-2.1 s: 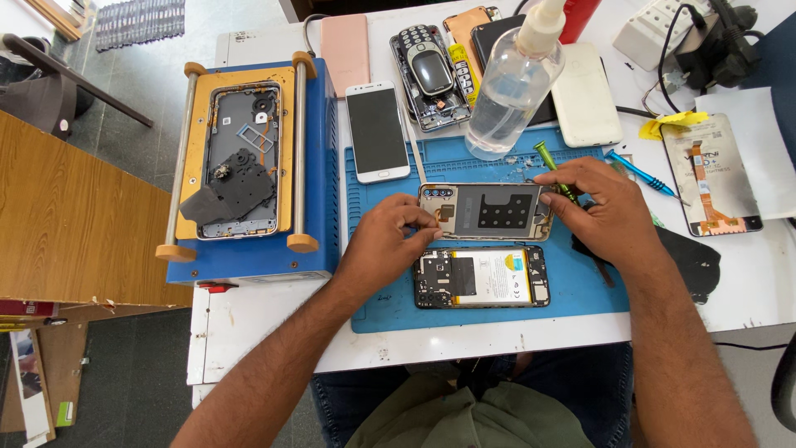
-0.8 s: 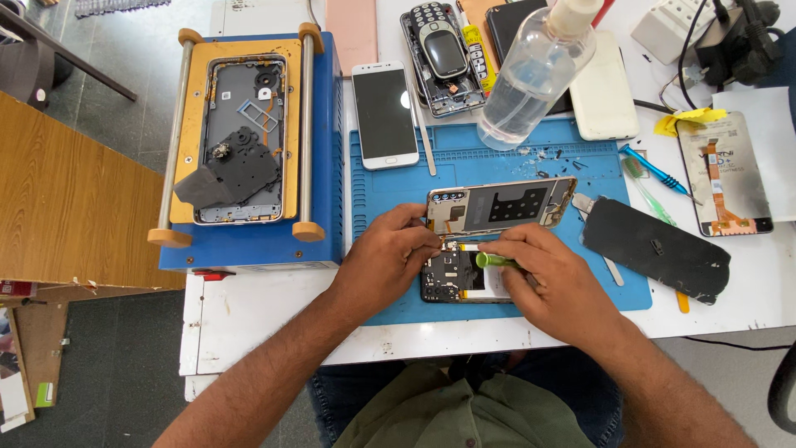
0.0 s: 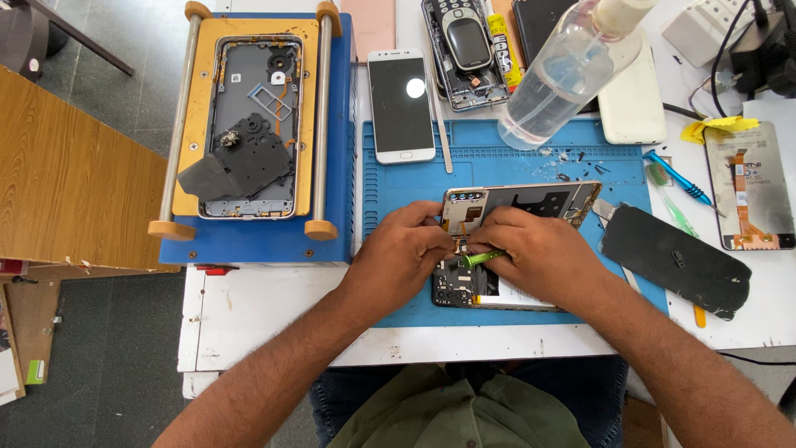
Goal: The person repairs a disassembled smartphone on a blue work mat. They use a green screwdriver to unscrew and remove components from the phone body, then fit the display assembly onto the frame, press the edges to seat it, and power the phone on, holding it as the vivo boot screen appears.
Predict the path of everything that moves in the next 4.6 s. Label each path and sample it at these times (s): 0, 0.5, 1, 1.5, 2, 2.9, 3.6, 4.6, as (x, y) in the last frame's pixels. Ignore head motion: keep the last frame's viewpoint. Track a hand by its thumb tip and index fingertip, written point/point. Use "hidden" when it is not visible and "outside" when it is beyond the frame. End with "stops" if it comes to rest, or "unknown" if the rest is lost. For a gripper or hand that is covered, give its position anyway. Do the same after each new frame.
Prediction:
green screwdriver: (483, 258) (486, 262) (492, 246) (486, 247) (472, 252) (493, 269) (547, 251) (592, 300)
right hand: (482, 262)/(475, 246) (485, 261)/(482, 243) (490, 253)/(481, 236) (487, 255)/(481, 237) (482, 262)/(475, 240) (510, 277)/(477, 241) (554, 258)/(526, 217) (592, 309)/(589, 292)

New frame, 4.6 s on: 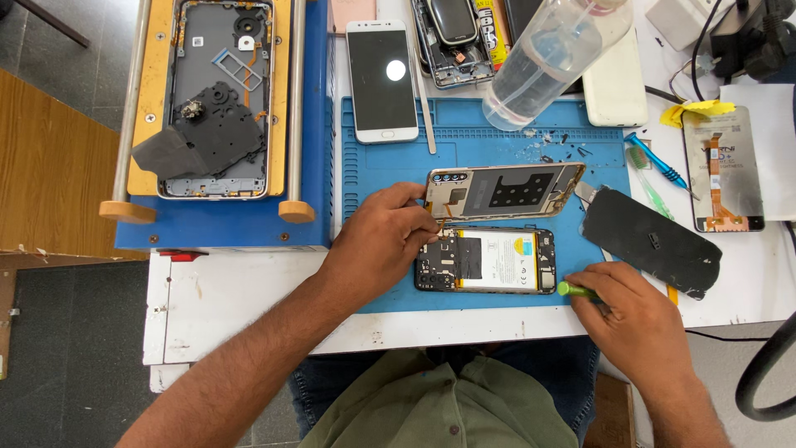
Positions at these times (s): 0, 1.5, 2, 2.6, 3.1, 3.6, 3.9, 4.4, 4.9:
green screwdriver: (576, 290) (556, 252) (475, 267) (538, 219) (548, 228) (538, 223) (540, 220) (494, 216) (486, 218)
light blue phone back cover: (504, 193) (478, 187) stops
left hand: (435, 235)/(432, 231) (449, 247)/(448, 233) (456, 259)/(459, 258) (444, 229)/(447, 239) (442, 223)/(445, 248) (441, 220)/(443, 244) (447, 230)/(452, 247) (411, 245)/(451, 224) (419, 241)/(447, 226)
right hand: (575, 299)/(572, 282) (536, 257)/(536, 253) (478, 267)/(472, 253) (532, 238)/(588, 148) (503, 235)/(636, 199) (493, 230)/(599, 187) (492, 229)/(585, 184) (466, 225)/(513, 184) (460, 228)/(500, 188)

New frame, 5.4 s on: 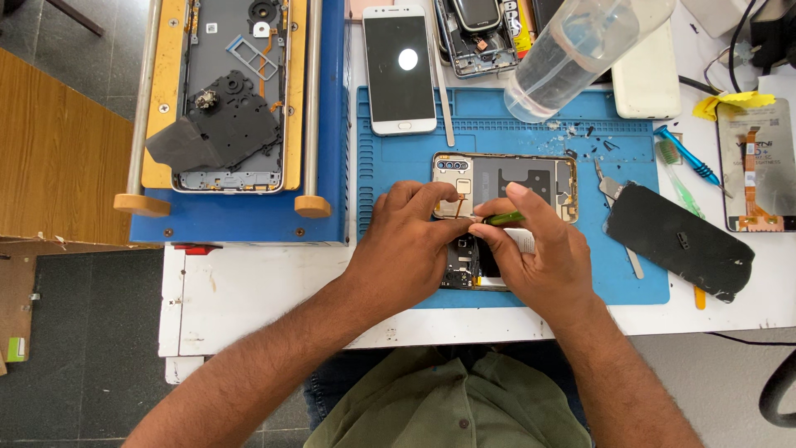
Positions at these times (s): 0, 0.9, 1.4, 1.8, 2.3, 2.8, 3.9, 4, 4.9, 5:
green screwdriver: (502, 219) (499, 211) (495, 201) (563, 204) (613, 204) (609, 211) stops
light blue phone back cover: (505, 184) (505, 184) (505, 184) (505, 184) (505, 184) (503, 192) (514, 224) (518, 229) stops
left hand: (436, 240)/(467, 225) (427, 241)/(456, 227) (429, 239)/(454, 229) (426, 243)/(452, 234) (424, 226)/(450, 199) (431, 202)/(427, 158) (417, 222)/(427, 214) (418, 227)/(426, 220) stops
right hand: (475, 228)/(511, 182) (470, 218)/(492, 164) (476, 214)/(490, 169) (525, 212)/(597, 153) (601, 228)/(611, 179) (587, 245)/(586, 223) (584, 248)/(584, 228) (593, 254)/(593, 234) (526, 213)/(517, 204) (526, 213)/(519, 206)

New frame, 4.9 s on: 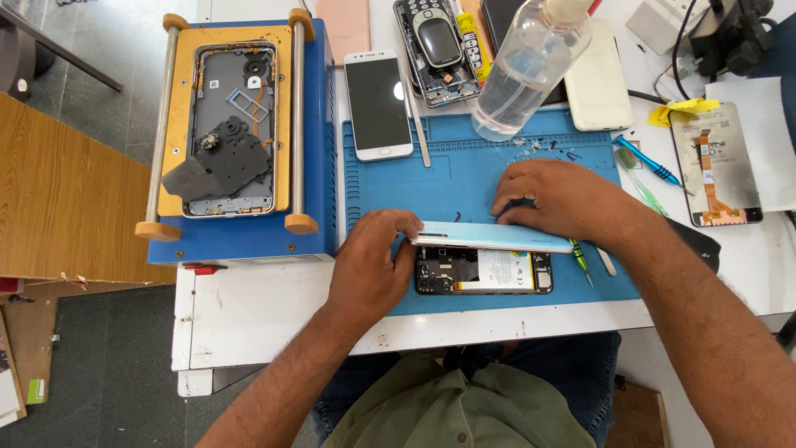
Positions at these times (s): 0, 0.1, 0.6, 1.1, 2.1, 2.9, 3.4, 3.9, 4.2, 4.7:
light blue phone back cover: (491, 236) (490, 237) (490, 244) (485, 258) (481, 263) (475, 244) (489, 208) hidden hidden hidden
smartphone body with black screen and battery: (484, 270) (484, 270) (484, 270) (484, 270) hidden (474, 229) (491, 203) (448, 257) (456, 255) (439, 273)
left hand: (410, 243)/(411, 231) (410, 242)/(411, 230) (414, 252)/(418, 245) (404, 290)/(411, 280) (445, 296)/(440, 210) (425, 246)/(429, 203) (468, 240)/(420, 184) (445, 262)/(459, 213) (458, 268)/(480, 208) (443, 274)/(468, 219)
right hand: (506, 222)/(499, 215) (506, 222)/(500, 216) (541, 219)/(529, 213) (499, 307)/(488, 218) (502, 305)/(484, 217) (493, 285)/(491, 212) (498, 246)/(507, 228) (506, 264)/(521, 221) (522, 230)/(524, 197) (477, 310)/(458, 241)

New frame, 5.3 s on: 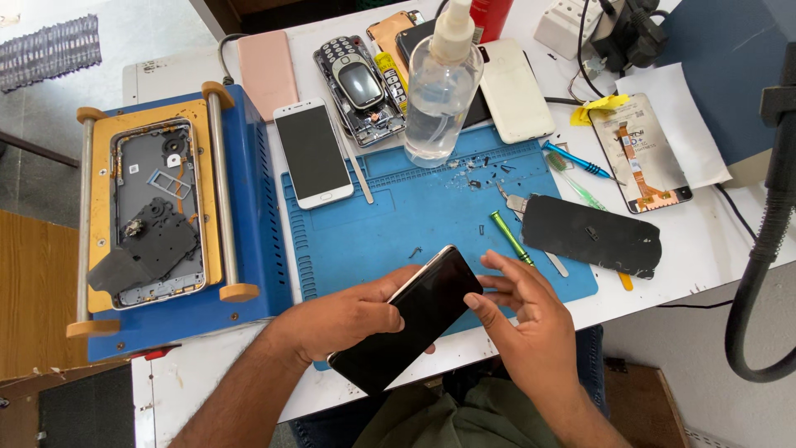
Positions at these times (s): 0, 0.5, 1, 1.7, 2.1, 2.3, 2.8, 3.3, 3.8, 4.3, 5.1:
smartphone body with black screen and battery: (405, 319) (413, 307) (466, 218) (452, 231) (446, 227) (446, 227) (447, 228) (448, 231) (446, 237) (446, 237) (450, 243)
left hand: (396, 323)/(435, 270) (402, 275)/(424, 273) (395, 238)/(387, 198) (386, 235)/(380, 204) (381, 229)/(374, 203) (382, 232)/(370, 201) (383, 235)/(374, 206) (383, 234)/(381, 206) (383, 233)/(382, 206) (379, 229)/(380, 205) (387, 234)/(386, 216)
right hand: (470, 296)/(485, 251) (477, 273)/(464, 264) (521, 239)/(515, 230) (542, 217)/(503, 211) (526, 223)/(510, 215) (528, 223)/(508, 218) (533, 223)/(509, 217) (530, 230)/(507, 213) (533, 234)/(493, 229) stops

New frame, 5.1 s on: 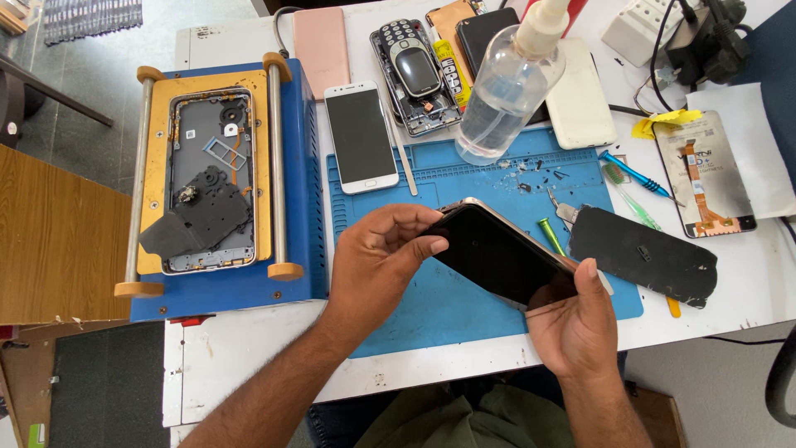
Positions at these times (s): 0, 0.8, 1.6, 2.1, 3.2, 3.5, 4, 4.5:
light blue phone back cover: (516, 233) (523, 235) (527, 223) (521, 222) (477, 268) (479, 266) (473, 282) (468, 284)
smartphone body with black screen and battery: (501, 258) (504, 255) (510, 255) (504, 244) (495, 226) (498, 229) (484, 241) (472, 243)
left hand: (442, 242)/(442, 224) (440, 238)/(439, 222) (451, 245)/(451, 226) (439, 232)/(436, 217) (416, 221)/(412, 204) (429, 232)/(420, 184) (427, 233)/(433, 219) (400, 217)/(423, 220)
right hand: (595, 262)/(544, 252) (605, 275)/(553, 257) (617, 265)/(553, 244) (611, 271)/(545, 241) (550, 261)/(538, 245) (560, 258)/(549, 243) (552, 269)/(540, 252) (585, 269)/(529, 252)

